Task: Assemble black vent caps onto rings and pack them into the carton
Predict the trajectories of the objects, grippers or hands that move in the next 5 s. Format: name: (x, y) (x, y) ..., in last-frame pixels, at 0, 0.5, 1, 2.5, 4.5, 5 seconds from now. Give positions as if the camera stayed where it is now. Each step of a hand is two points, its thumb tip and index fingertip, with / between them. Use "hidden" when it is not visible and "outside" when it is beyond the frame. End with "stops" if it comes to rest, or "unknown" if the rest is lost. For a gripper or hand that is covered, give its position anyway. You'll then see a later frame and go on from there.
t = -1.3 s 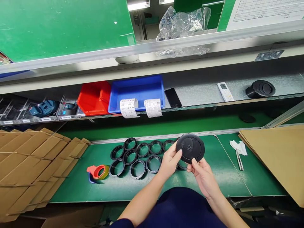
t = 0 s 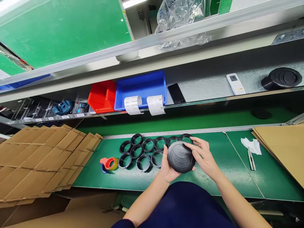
black round vent cap: (181, 157) (182, 156) (183, 155) (189, 157) (197, 161) (197, 161)
black round vent cap: (261, 114) (261, 114) (261, 114) (261, 114) (192, 128) (176, 150)
left hand: (165, 146)/(185, 147) (168, 144)/(182, 147) (169, 144)/(185, 147) (166, 164)/(170, 166) (196, 132)/(184, 123) (166, 135)/(179, 134)
right hand: (193, 152)/(185, 146) (189, 151)/(181, 150) (198, 149)/(187, 148) (184, 164)/(187, 149) (206, 122)/(207, 126) (188, 144)/(182, 141)

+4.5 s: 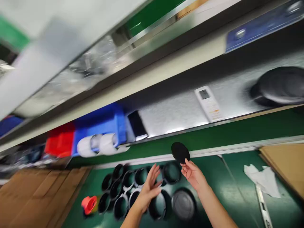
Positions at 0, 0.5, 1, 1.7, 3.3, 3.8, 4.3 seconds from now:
black round vent cap: (183, 205) (183, 205) (183, 205) hidden hidden hidden outside
black round vent cap: (181, 153) outside outside outside hidden hidden outside
black plastic ring: (172, 172) (172, 172) (172, 172) (172, 172) hidden hidden outside
left hand: (158, 193)/(153, 167) (111, 208)/(133, 199) (108, 225)/(132, 224) (119, 222)/(133, 227) unknown
right hand: (185, 159)/(187, 162) outside/(125, 224) outside outside unknown

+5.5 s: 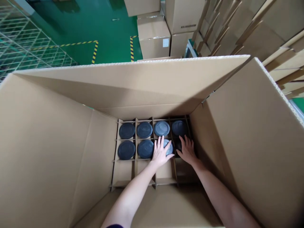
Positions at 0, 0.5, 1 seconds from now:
left hand: (173, 156)/(171, 141) (175, 156)/(177, 147) (175, 150)/(172, 139)
right hand: (178, 149)/(180, 137) (182, 151)/(181, 140) (177, 153)/(182, 143)

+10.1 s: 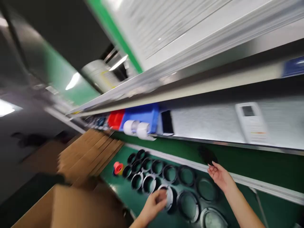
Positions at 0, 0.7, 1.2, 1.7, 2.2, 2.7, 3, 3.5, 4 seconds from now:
black round vent cap: (208, 156) (129, 204) (135, 220) outside (138, 218) (130, 221) (133, 220) (135, 216) (166, 217)
left hand: (165, 202)/(165, 189) (125, 186)/(137, 182) (132, 192)/(147, 196) (141, 202)/(156, 208) (130, 199)/(142, 194) (122, 200)/(138, 194) (128, 198)/(140, 197) (136, 190)/(148, 194) (157, 200)/(168, 207)
right hand: (210, 163)/(213, 165) (130, 205)/(133, 195) (145, 214)/(141, 210) outside/(153, 225) outside/(151, 204) (139, 209)/(147, 191) (138, 195)/(143, 185) outside/(138, 205) (163, 225)/(176, 200)

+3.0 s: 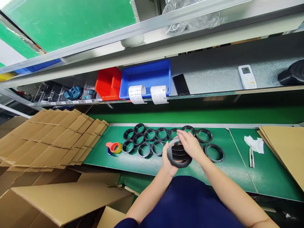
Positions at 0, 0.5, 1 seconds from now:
black round vent cap: (180, 153) (182, 148) (192, 151)
left hand: (169, 141)/(179, 138) (172, 136)/(183, 135) (184, 143)/(190, 146)
right hand: (180, 135)/(176, 131) (195, 148)/(185, 139) (190, 157)/(196, 140)

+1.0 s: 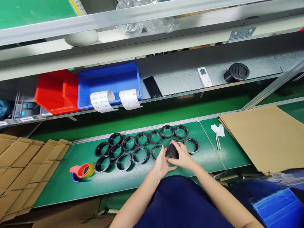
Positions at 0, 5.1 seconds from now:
left hand: (163, 147)/(170, 148) (131, 191)/(131, 193)

